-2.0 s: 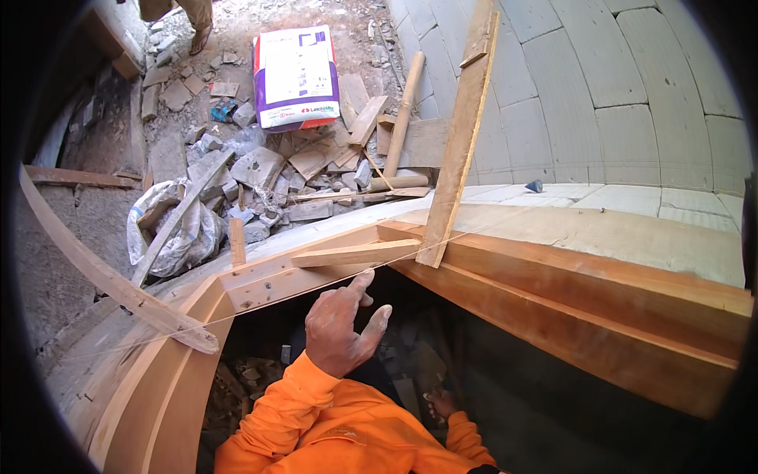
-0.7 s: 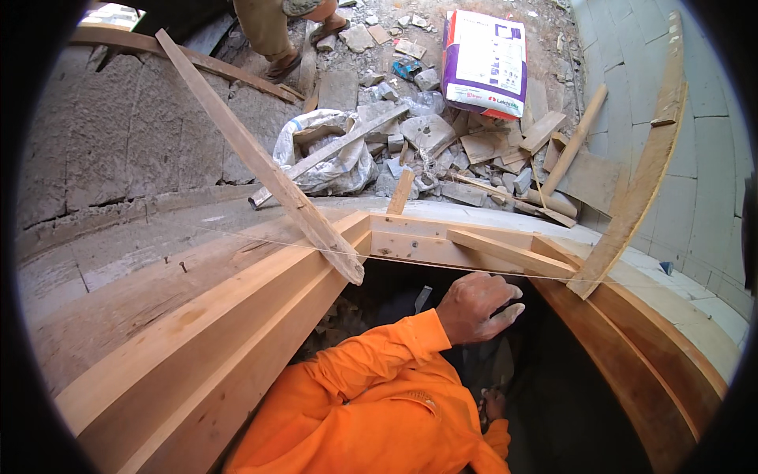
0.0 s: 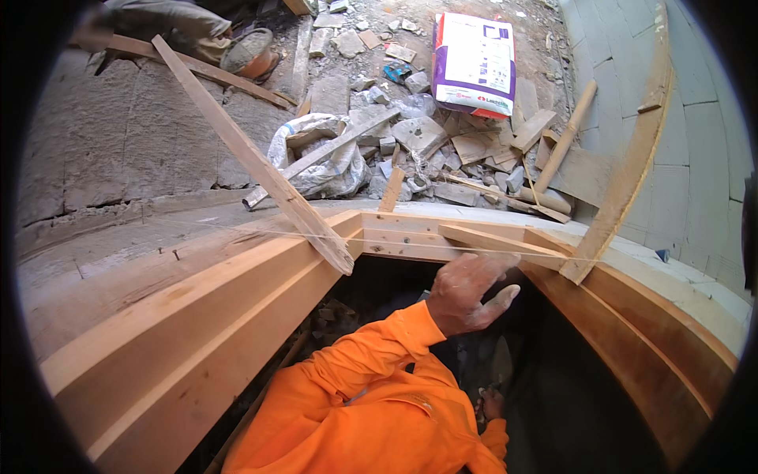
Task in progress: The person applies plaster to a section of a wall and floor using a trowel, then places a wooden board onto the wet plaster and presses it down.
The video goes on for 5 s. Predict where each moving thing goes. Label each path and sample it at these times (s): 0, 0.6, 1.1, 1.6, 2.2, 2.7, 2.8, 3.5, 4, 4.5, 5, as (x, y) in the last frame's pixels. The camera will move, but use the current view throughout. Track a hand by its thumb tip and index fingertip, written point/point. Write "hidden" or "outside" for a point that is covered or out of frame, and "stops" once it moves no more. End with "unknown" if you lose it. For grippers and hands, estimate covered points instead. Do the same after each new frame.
pointed trowel with wooden handle: (499, 370) (505, 370) (467, 408) (474, 390) (447, 390) (440, 386) (439, 387) (451, 409) (466, 393) (452, 347) (296, 289)
left hand: (513, 292)/(518, 267) (368, 318)/(365, 319) (335, 388)/(333, 385) (315, 374)/(316, 372) (307, 383)/(309, 386) (331, 374)/(328, 362) (358, 366)/(354, 351) (499, 295)/(510, 269) (430, 325)/(425, 311) (326, 352)/(323, 350) (307, 331)/(307, 327)
right hand: (481, 391)/(482, 393) (487, 388)/(489, 389) (462, 417)/(467, 419) (462, 401)/(464, 405) (438, 401)/(444, 397) (426, 396)/(430, 396) (425, 396)/(430, 396) (439, 418)/(437, 419) (457, 404)/(457, 405) (451, 367)/(454, 367) (306, 300)/(303, 287)

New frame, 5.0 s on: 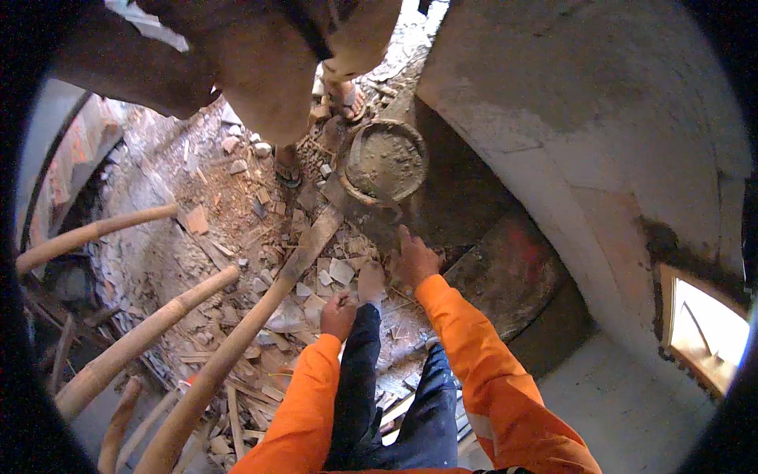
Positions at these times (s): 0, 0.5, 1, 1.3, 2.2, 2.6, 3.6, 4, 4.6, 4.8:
pointed trowel with wooden handle: (386, 220) (371, 182) (391, 187) (375, 190) (458, 327) (442, 414) (516, 335) (503, 352) stops
bucket of mortar with wire handle: (385, 162) (385, 162) (385, 162) (362, 165) (402, 176) (470, 299) (519, 320) (515, 331) stops
left hand: (354, 301)/(350, 292) (315, 331)/(313, 327) (313, 256)/(315, 252) (313, 182)/(319, 185) (351, 157)/(352, 168) (463, 254)/(450, 252) (522, 286)/(517, 286) (517, 282)/(512, 278) (553, 296)/(553, 291) (553, 279)/(553, 277)
right hand: (398, 250)/(404, 227) (384, 192)/(385, 185) (400, 212)/(403, 205) (379, 213)/(382, 212) (444, 363)/(447, 345) (427, 433)/(428, 433) (501, 352)/(502, 342) (496, 350)/(489, 342) (492, 346)/(492, 341) (497, 337)/(496, 335)

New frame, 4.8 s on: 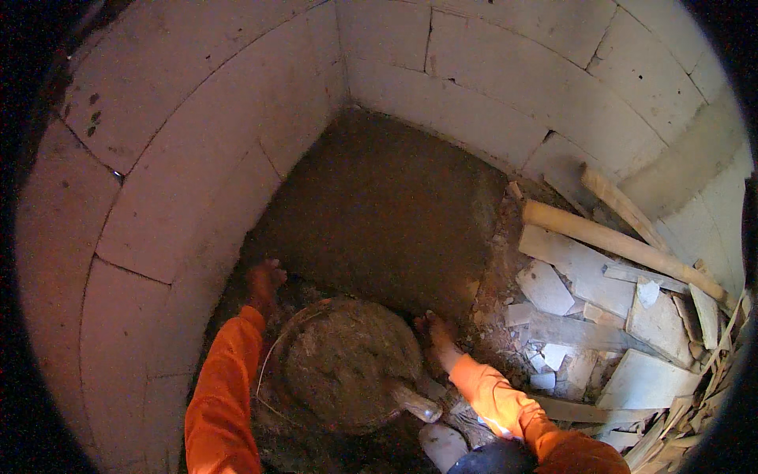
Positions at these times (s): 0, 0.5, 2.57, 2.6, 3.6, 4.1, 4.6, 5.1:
left hand: (273, 261)/(273, 257) (276, 265)/(276, 258) (261, 333)/(269, 321) (260, 335)/(268, 324) (256, 385)/(255, 371) (266, 377)/(269, 369) (261, 391)/(257, 385) (268, 391)/(290, 395)
right hand: (425, 310)/(424, 309) (451, 306)/(446, 309) (470, 279)/(476, 273) (470, 277)/(477, 270) (480, 279)/(485, 284) (488, 269)/(491, 272) (477, 267)/(476, 270) (471, 276)/(469, 274)

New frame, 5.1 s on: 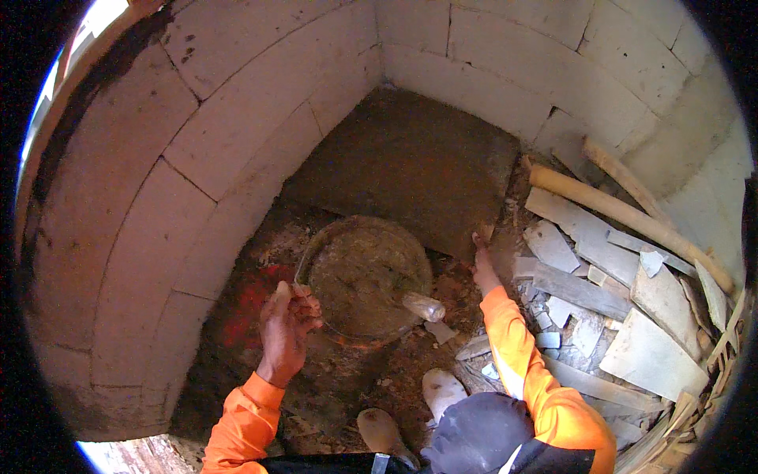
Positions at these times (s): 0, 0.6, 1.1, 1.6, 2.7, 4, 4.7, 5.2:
pointed trowel with wooden handle: (406, 299) (406, 299) (406, 299) (303, 428) (419, 274) (405, 125) (328, 172) (293, 247)
bucket of mortar with wire handle: (365, 280) (317, 337) (277, 384) (287, 366) (291, 378) (283, 396) (280, 391) (278, 385)
left hand: (283, 285)/(302, 293) (239, 329)/(241, 335) (199, 381)/(201, 390) (214, 385)/(219, 385) (219, 386)/(228, 374) (225, 395)/(227, 385) (215, 396)/(227, 387) (219, 394)/(226, 388)
right hand: (475, 233)/(474, 236) (463, 265)/(480, 244) (446, 290)/(452, 276) (299, 426)/(303, 415) (435, 278)/(433, 286) (413, 128)/(411, 138) (349, 180)/(354, 181) (314, 261)/(313, 248)

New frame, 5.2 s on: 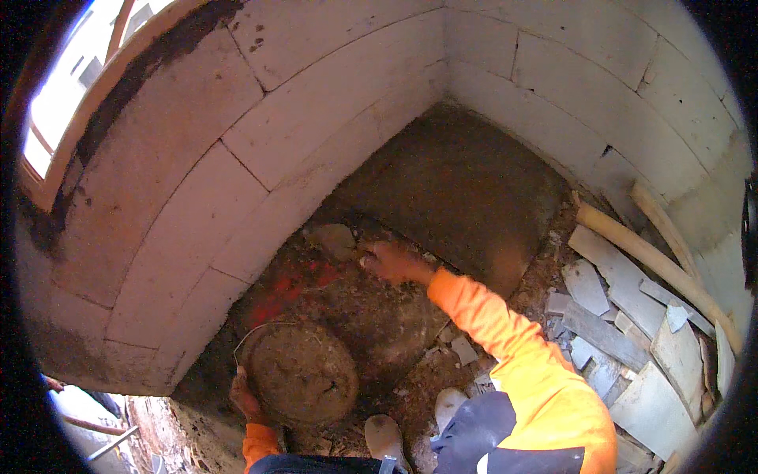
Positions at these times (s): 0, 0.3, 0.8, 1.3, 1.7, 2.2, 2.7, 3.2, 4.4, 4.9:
pointed trowel with wooden handle: (345, 246) (381, 275) (401, 301) stops
square plywood board: (456, 192) (456, 192) (462, 191) (481, 143) (503, 130) (559, 98) (483, 238) (463, 205) (458, 188) (465, 190)
left hand: (238, 370)/(246, 367) (234, 369)/(242, 360) (241, 365)/(250, 359) (241, 367)/(249, 365) (244, 363)/(244, 360) (445, 247)/(429, 245) (369, 285)/(385, 274) (365, 244)/(383, 255) (389, 233)/(385, 228) (414, 222)/(411, 214)
right hand: (363, 263)/(363, 250) (398, 306)/(397, 299) (492, 271)/(489, 270) (572, 195)/(588, 194) (615, 146)/(634, 143) unknown

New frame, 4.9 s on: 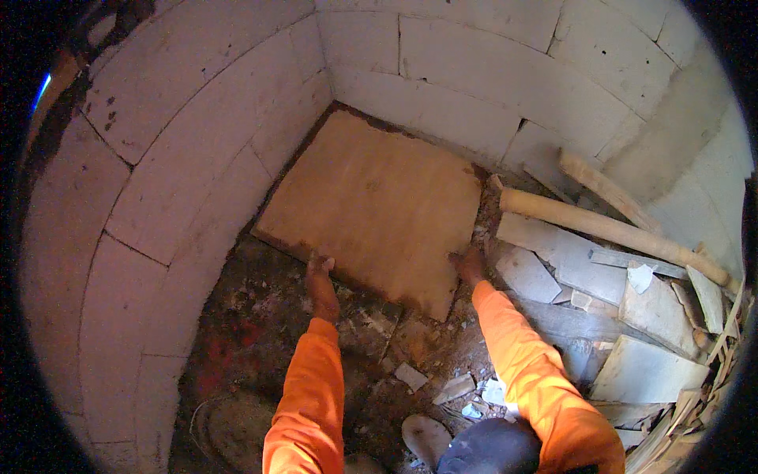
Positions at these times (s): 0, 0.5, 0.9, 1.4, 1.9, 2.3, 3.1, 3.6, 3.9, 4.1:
pointed trowel with wooden handle: (324, 354) (324, 354) (324, 354) (324, 354) (324, 354) (324, 354) (324, 354) (332, 308) (288, 369) (294, 394)
bucket of mortar with wire handle: (237, 433) (237, 433) (237, 433) (237, 433) (237, 433) (237, 433) (237, 433) (255, 436) (258, 435) (253, 442)
square plywood board: (373, 207) (375, 204) (383, 204) (374, 209) (372, 209) (373, 208) (360, 221) stops
left hand: (324, 257)/(322, 248) (339, 264)/(330, 253) (337, 258)/(335, 247) (318, 266)/(319, 257) (326, 258)/(324, 248) (329, 258)/(331, 251) outside/(201, 472) (211, 445)/(219, 438) stops
right hand: (450, 254)/(458, 248) (448, 259)/(461, 247) (455, 254)/(466, 243) (448, 262)/(455, 252) (449, 257)/(457, 252) (449, 251)/(457, 249) (277, 470)/(270, 448) (373, 349)/(367, 327) (348, 401)/(320, 373) (349, 420)/(324, 398)

